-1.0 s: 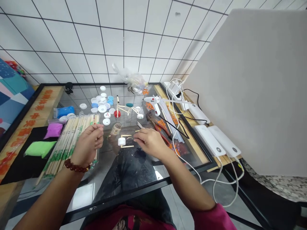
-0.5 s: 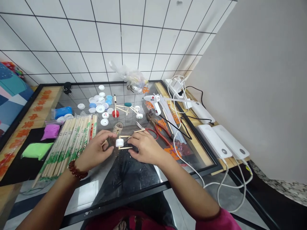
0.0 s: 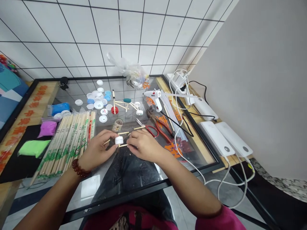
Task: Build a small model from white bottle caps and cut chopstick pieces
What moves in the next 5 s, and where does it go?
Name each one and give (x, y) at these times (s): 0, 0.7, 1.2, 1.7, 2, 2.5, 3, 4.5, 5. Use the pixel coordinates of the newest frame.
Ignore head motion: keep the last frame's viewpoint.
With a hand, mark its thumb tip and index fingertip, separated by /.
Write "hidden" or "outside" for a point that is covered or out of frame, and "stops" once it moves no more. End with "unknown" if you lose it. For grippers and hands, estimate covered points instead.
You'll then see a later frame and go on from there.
short cut chopstick piece: (140, 128) (140, 128) (140, 128) (140, 128) (140, 128) (138, 130) (136, 132) (132, 135) (132, 136)
left hand: (116, 144)/(119, 139) (114, 144)/(118, 139) (116, 144)/(118, 139) (106, 137)/(104, 123) (87, 123)/(94, 119) (103, 134)/(105, 123) (102, 137)/(101, 119) (107, 133)/(107, 127) (112, 137)/(112, 129)
right hand: (128, 146)/(129, 146) (127, 145)/(128, 147) (127, 146)/(126, 143) (136, 130)/(134, 129) (139, 126)/(136, 125) (105, 141)/(105, 140) (133, 133)/(131, 130) (134, 142)/(128, 128) (133, 142)/(126, 129)

